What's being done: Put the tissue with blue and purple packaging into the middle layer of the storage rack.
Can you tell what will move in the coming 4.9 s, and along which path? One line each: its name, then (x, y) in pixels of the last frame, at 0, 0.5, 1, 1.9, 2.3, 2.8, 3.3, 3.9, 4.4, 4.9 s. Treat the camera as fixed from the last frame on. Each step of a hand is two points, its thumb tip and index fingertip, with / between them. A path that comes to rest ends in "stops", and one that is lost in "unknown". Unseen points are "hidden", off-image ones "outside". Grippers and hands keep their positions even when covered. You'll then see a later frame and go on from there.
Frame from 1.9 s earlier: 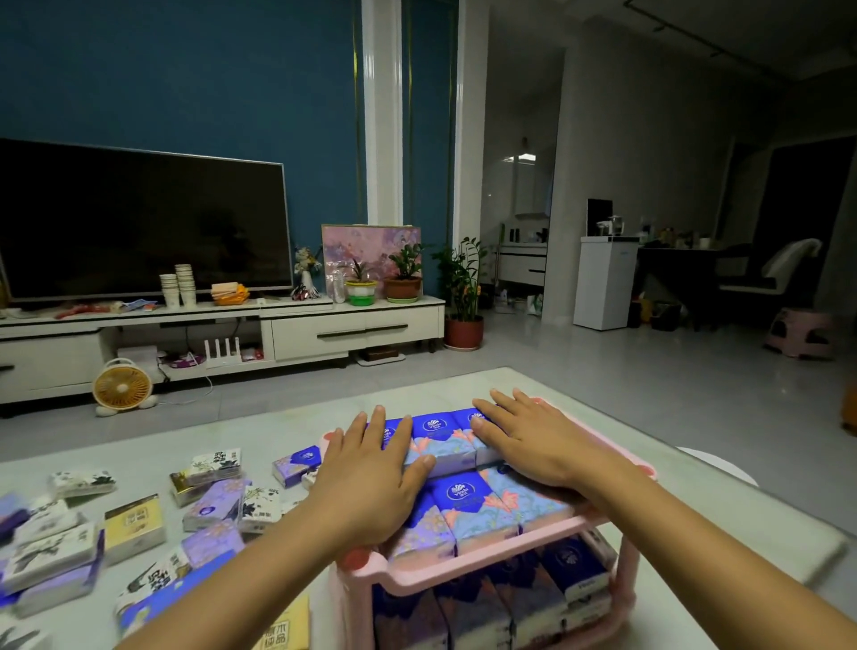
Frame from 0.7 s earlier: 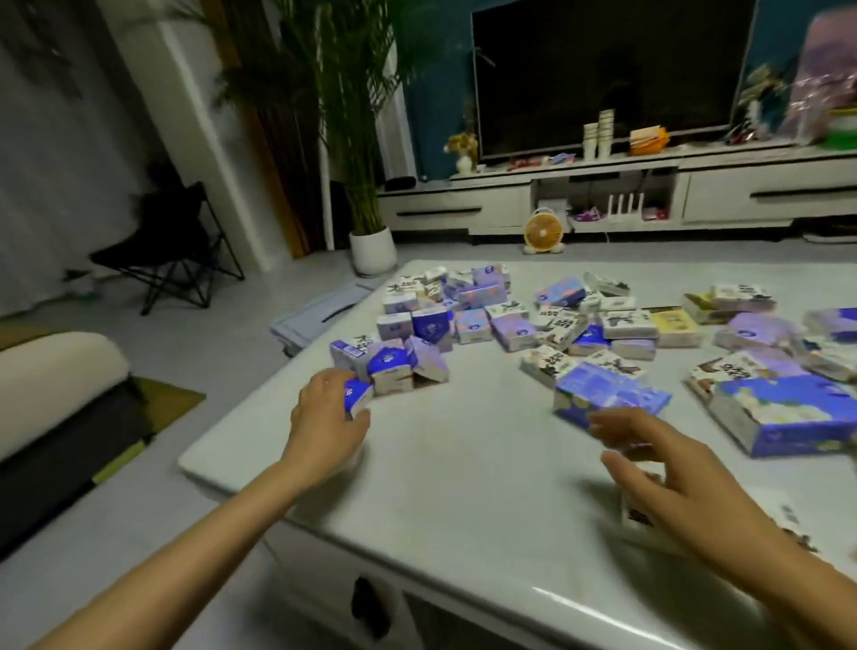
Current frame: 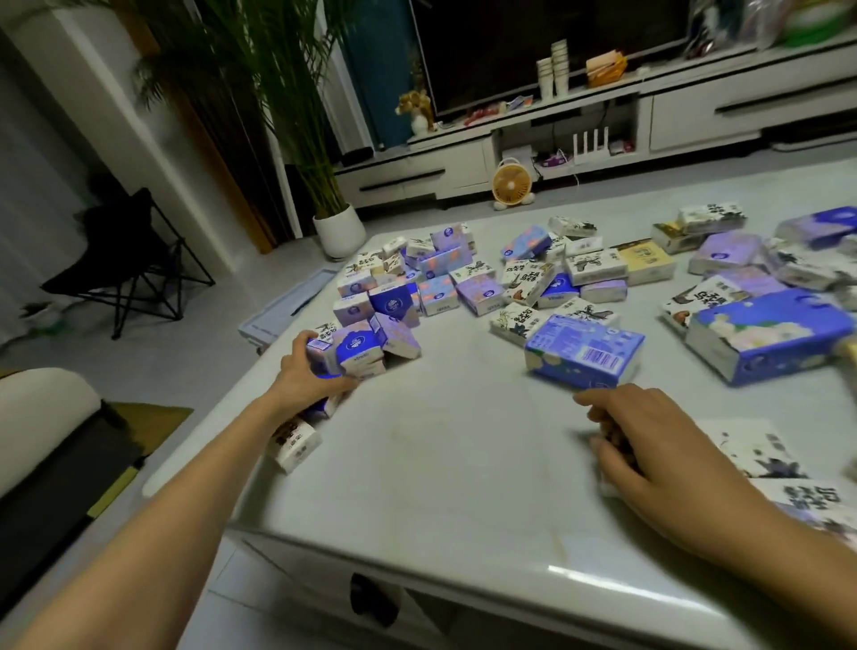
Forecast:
blue floral tissue pack with dark blue end: (319, 406) (483, 453) (503, 494) outside hidden hidden outside hidden hidden hidden
light blue floral tissue pack: (323, 351) (498, 427) (557, 460) hidden hidden hidden outside outside outside outside
left hand: (363, 383)/(320, 337) (532, 462)/(496, 401) (548, 557)/(507, 451) unknown
right hand: (598, 444)/(573, 405) (552, 452)/(540, 385) (556, 465)/(552, 423) unknown

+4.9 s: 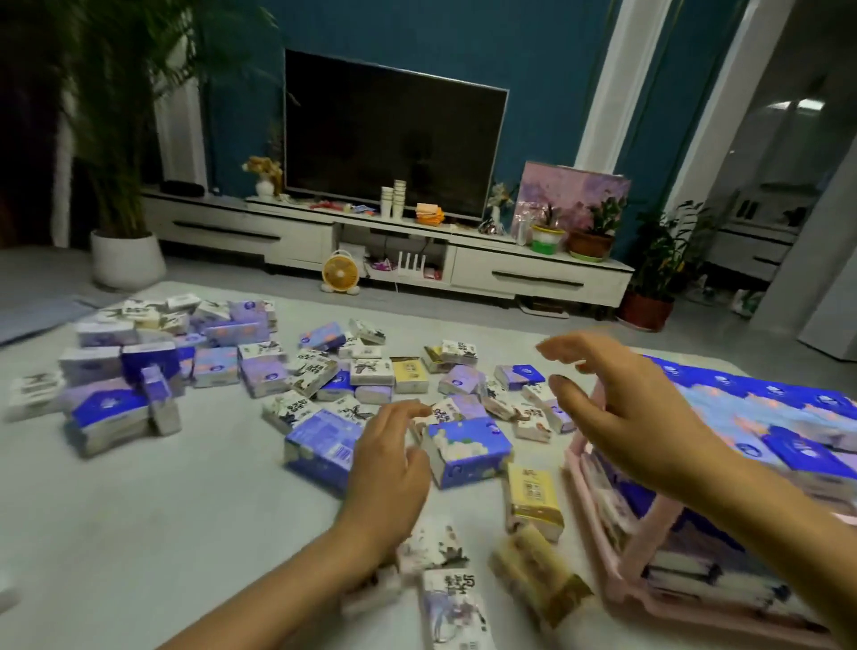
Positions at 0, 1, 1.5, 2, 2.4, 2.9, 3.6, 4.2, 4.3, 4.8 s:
lavender tissue pack: (264, 374) (243, 373) (255, 393) (267, 413) (300, 400) (669, 436) outside outside outside (830, 476)
blue and purple tissue pack: (159, 398) (159, 398) (149, 387) (210, 342) (612, 323) outside outside stops
left hand: (412, 443)/(438, 408) (211, 375)/(211, 370) unknown
right hand: (545, 370)/(525, 337) (218, 387)/(250, 356) (115, 398)/(139, 362) (219, 342)/(213, 321) (649, 328)/(641, 312) outside outside outside outside (795, 405)/(778, 378)

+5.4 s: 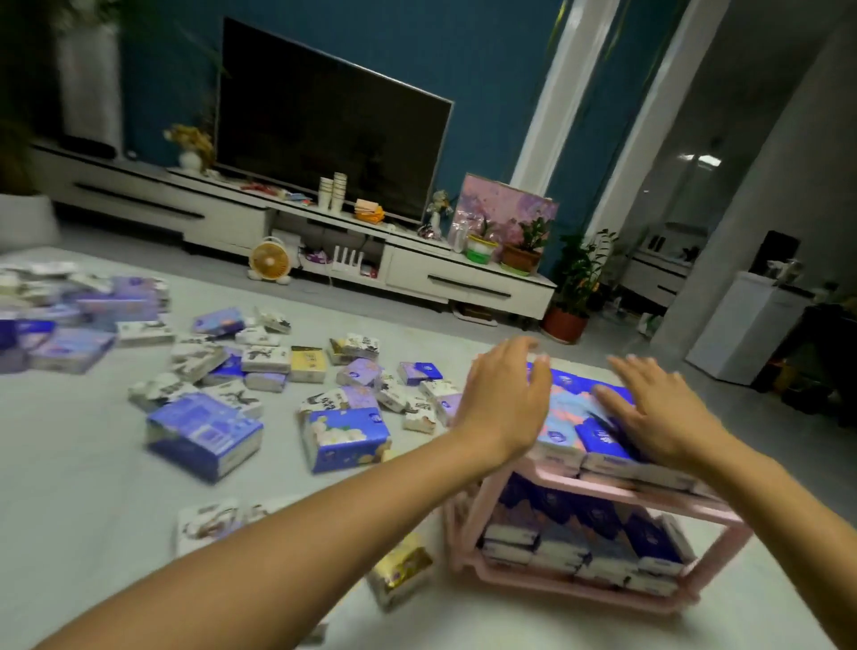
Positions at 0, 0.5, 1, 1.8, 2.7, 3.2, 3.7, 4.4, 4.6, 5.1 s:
blue floral tissue pack with dark blue end: outside outside outside outside (155, 446) (554, 317) (527, 363) (528, 370) (529, 372) (542, 374)
lavender tissue pack: outside outside outside outside (154, 377) (361, 384) (485, 336) (603, 373) (580, 381) (575, 382)
white tissue pack with black print: hidden hidden (23, 467) (48, 458) stops
left hand: (543, 353)/(530, 339) outside (44, 430)/(13, 366) (37, 407)/outside (186, 410)/(188, 401) (374, 351)/(379, 405) (478, 342)/(485, 356) (503, 336)/(507, 371) (510, 346)/(498, 349) (538, 364)/(525, 334)
right hand: (592, 384)/(607, 353) (66, 510)/(72, 443) (98, 470)/(107, 431) (106, 471)/(114, 435) (62, 477)/(202, 375) (507, 337)/(555, 275) (524, 383)/(521, 306) (594, 401)/(596, 350) (580, 406)/(576, 347) (567, 348)/(552, 358)

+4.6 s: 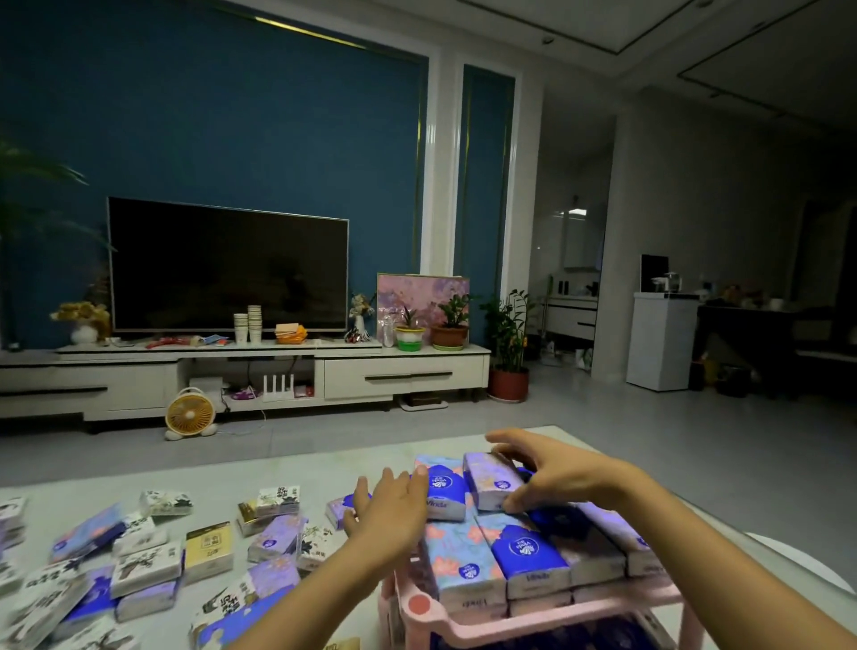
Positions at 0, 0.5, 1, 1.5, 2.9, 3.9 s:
lavender tissue pack: (274, 575) (274, 575) (274, 575) (274, 575) (203, 600) (127, 602)
lavender tissue pack: (274, 539) (274, 539) (274, 539) (274, 539) hidden (188, 531)
left hand: (413, 464)/(408, 465) (446, 475)/(430, 441) (438, 472)/(414, 436) (320, 511)/(335, 486) (159, 581)/(171, 567) (106, 595)/(95, 556)
right hand: (502, 507)/(484, 438) (469, 448)/(464, 458) (457, 424)/(453, 449) (398, 478)/(407, 421) (152, 585)/(160, 562) (169, 576)/(178, 474)

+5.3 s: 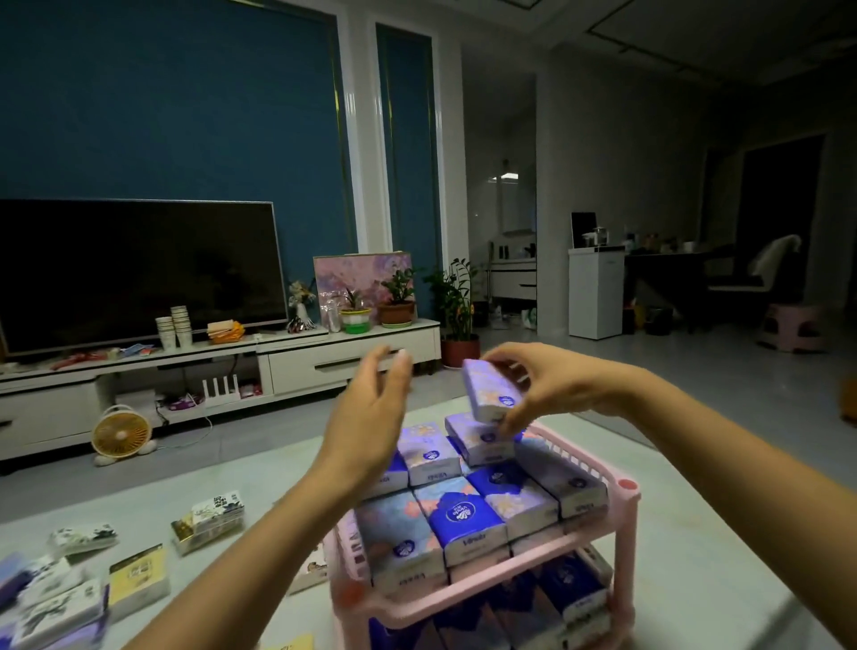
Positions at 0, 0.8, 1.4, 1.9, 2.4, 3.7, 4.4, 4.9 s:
lavender tissue pack: (491, 389) (520, 430) hidden hidden hidden hidden hidden hidden
blue and purple tissue pack: (87, 629) (87, 629) (87, 629) (87, 629) (87, 629) (87, 629) (102, 604) (105, 611)
left hand: (405, 351)/(398, 339) (384, 412)/(361, 408) (373, 411)/(359, 414) outside outside outside/(137, 648) (95, 630)/(100, 592) (112, 643)/(102, 591)
right hand: (500, 435)/(478, 376) (467, 408)/(468, 394) (454, 428)/(460, 403) outside outside outside outside outside

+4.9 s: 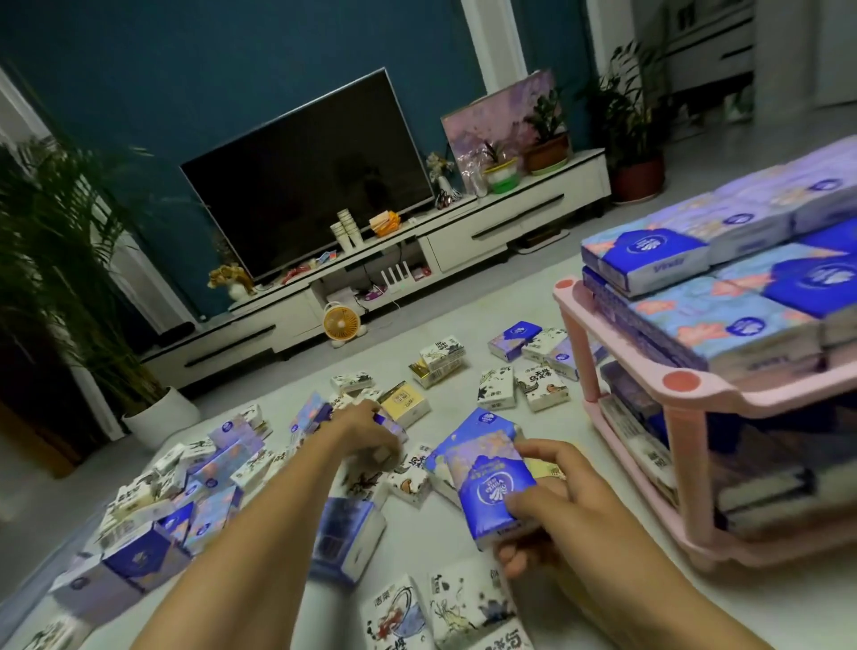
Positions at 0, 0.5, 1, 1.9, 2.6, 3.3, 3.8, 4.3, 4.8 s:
blue and purple tissue pack: (493, 488) outside outside (837, 243) (841, 242) outside (856, 250) hidden hidden
blue and purple tissue pack: (387, 428) (493, 289) (711, 274) (709, 293) (724, 288) (730, 281) (723, 292) hidden hidden
left hand: (401, 447)/(379, 414) (567, 300)/(514, 220) (856, 330)/(774, 206) (722, 253)/(632, 222) (803, 331)/(624, 223) (769, 294)/(647, 221) (393, 524)/(368, 474) outside outside/(126, 608)
right hand: (500, 501)/(490, 458) outside outside (853, 291)/outside outside outside (519, 508)/(485, 497) outside/(347, 640) (299, 637)/(338, 628)

